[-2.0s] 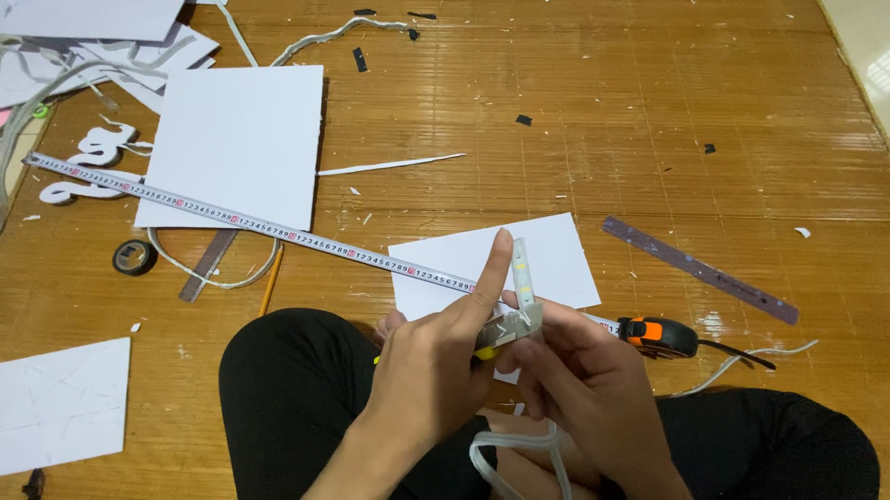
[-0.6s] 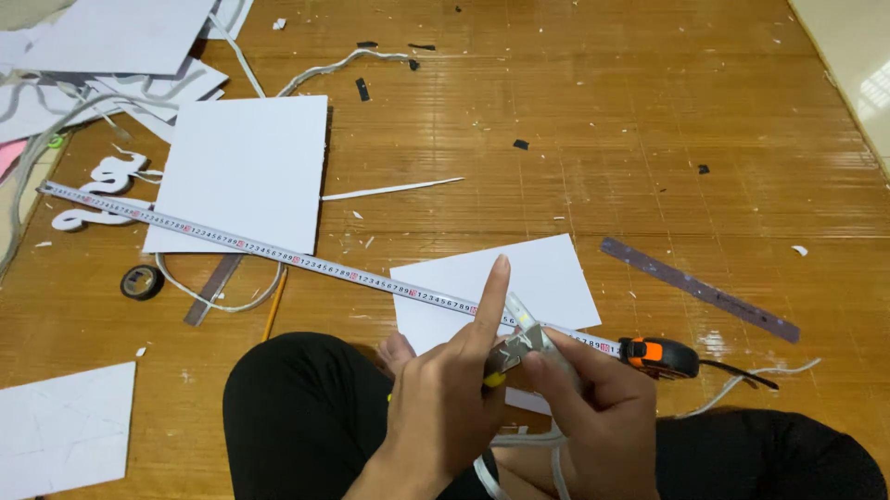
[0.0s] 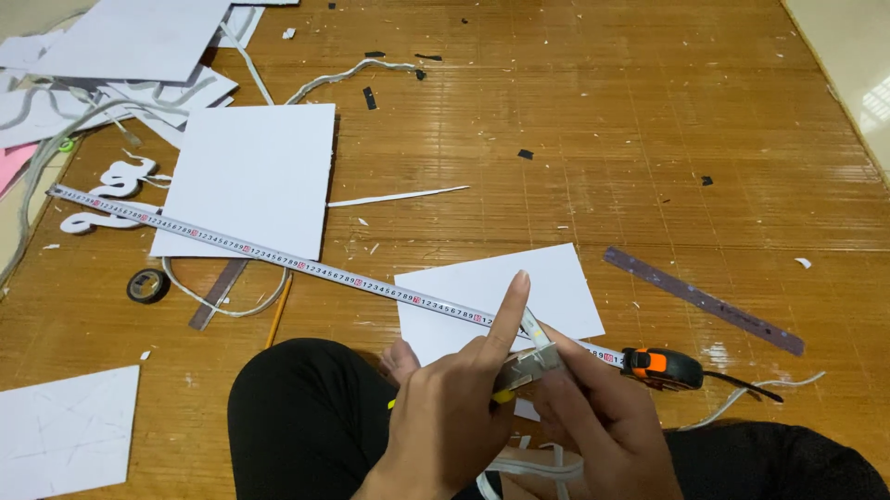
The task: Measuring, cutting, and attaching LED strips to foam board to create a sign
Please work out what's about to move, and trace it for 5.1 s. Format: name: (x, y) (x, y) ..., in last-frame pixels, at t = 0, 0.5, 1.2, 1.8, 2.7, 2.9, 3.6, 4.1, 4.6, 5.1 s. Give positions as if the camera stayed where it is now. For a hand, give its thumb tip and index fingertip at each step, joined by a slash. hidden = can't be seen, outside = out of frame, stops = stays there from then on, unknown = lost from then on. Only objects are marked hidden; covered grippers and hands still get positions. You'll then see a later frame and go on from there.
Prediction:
yellow and black utility knife: (503, 387) (502, 390) (506, 389) (503, 385) (494, 369) (491, 372) (503, 382) (499, 376) (459, 357) (495, 383)
white LED strip: (535, 468) (535, 464) (539, 457) (542, 464) (526, 484) (525, 482) (531, 461) (528, 464) (529, 469) outside
left hand: (493, 403)/(519, 281) (496, 407)/(510, 277) (504, 385)/(529, 290) (505, 393)/(513, 279) (531, 367)/(522, 284) (536, 364)/(522, 286) (533, 367)/(537, 297) (530, 357)/(547, 309) (491, 327)/(508, 286) (540, 379)/(528, 298)
right hand: (551, 375)/(523, 331) (550, 375)/(537, 327) (552, 372)/(543, 363) (556, 359)/(559, 398) (575, 340)/(531, 357) (571, 345)/(546, 380) (564, 369)/(561, 336) (561, 366)/(556, 335) (558, 374)/(557, 336) (566, 364)/(548, 347)

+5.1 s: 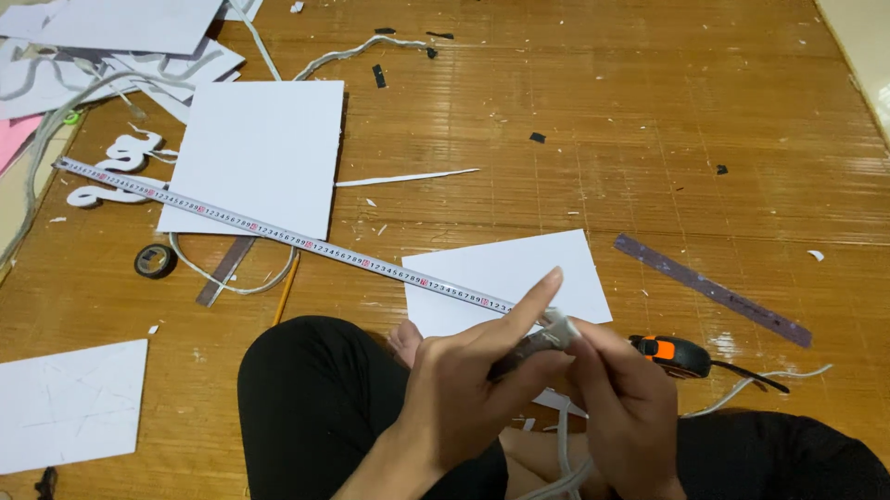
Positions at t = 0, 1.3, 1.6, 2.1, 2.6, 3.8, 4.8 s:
yellow and black utility knife: (509, 361) (513, 342) (513, 326) (465, 286) (533, 278) (486, 241) (559, 282)
white LED strip: (567, 479) (554, 445) (565, 425) (602, 373) (567, 314) (554, 335) (607, 349)
left hand: (555, 358)/(546, 277) (552, 334)/(551, 292) (545, 311)/(544, 275) (493, 184)/(495, 187) (579, 260)/(578, 268) (530, 204)/(524, 193) (564, 286)/(609, 192)
right hand: (579, 346)/(561, 328) (584, 340)/(562, 309) (580, 330)/(563, 290) (682, 246)/(651, 229) (608, 266)/(599, 251) (544, 342)/(538, 334) (616, 274)/(593, 242)

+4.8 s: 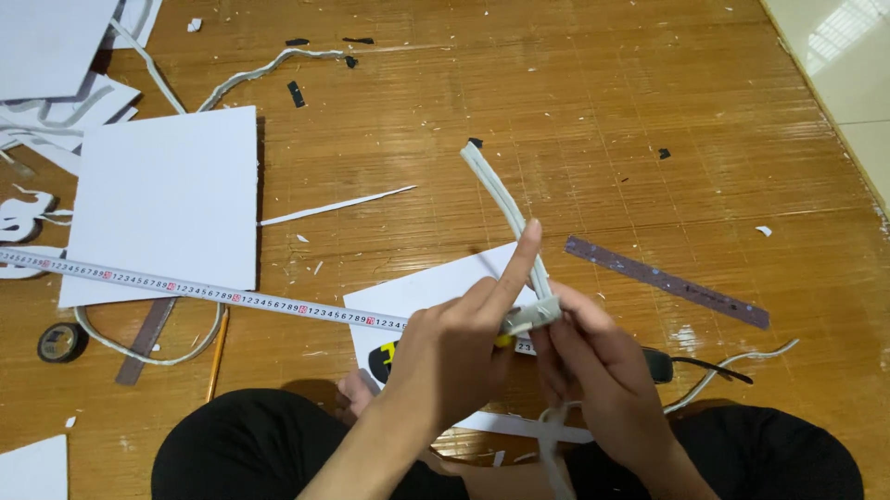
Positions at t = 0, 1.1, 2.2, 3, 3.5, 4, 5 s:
yellow and black utility knife: (494, 337) (509, 347) (508, 347) (468, 326) (511, 346) (524, 368) (503, 359)
white LED strip: (553, 410) (563, 424) (567, 426) (559, 406) (506, 435) (511, 457) (520, 447)
left hand: (502, 336)/(534, 232) (513, 351)/(520, 226) (494, 359)/(509, 227) (519, 299)/(488, 257) (560, 342)/(554, 341) (570, 345)/(544, 358) (554, 339)/(539, 363)
right hand: (554, 322)/(528, 283) (550, 329)/(535, 318) (544, 331)/(529, 316) (569, 310)/(522, 276) (592, 290)/(582, 243) (601, 299)/(593, 240) (569, 330)/(553, 285)

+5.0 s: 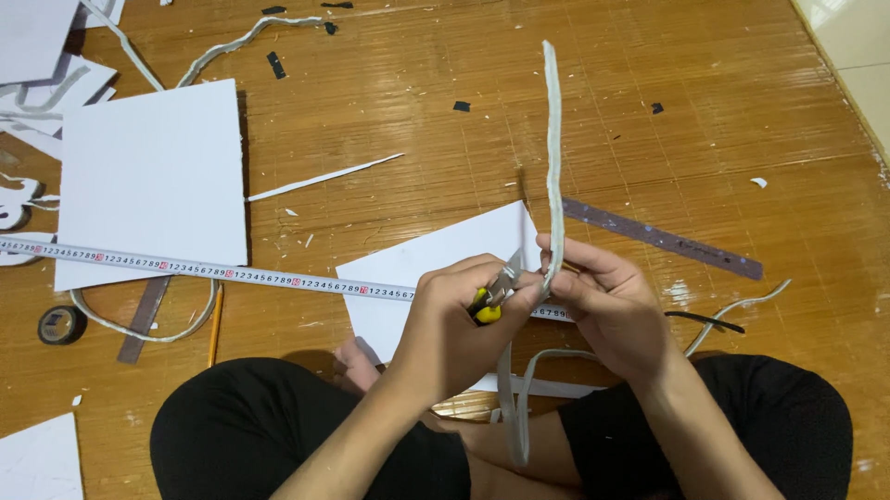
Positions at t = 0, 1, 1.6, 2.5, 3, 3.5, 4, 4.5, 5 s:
yellow and black utility knife: (485, 308) (413, 271) (422, 351) (260, 314) (419, 289) (404, 299) (417, 310) (406, 306) (423, 315)
white LED strip: (508, 396) (463, 423) (474, 337) (399, 338) (579, 382) (554, 402) (563, 372) (537, 392) (541, 402)
left hand: (536, 286)/(522, 311) (455, 229)/(462, 229) (429, 365)/(442, 353) (324, 323)/(334, 336) (469, 247)/(476, 235) (458, 242)/(457, 247) (457, 251)/(471, 249) (425, 226)/(440, 206) (457, 238)/(474, 228)
right hand: (556, 283)/(540, 241) (470, 329)/(452, 331) (455, 368)/(463, 370) (677, 231)/(669, 219) (642, 234)/(612, 228) (525, 326)/(488, 306) (535, 316)/(529, 292) (519, 318)/(507, 281) (508, 332)/(509, 342)

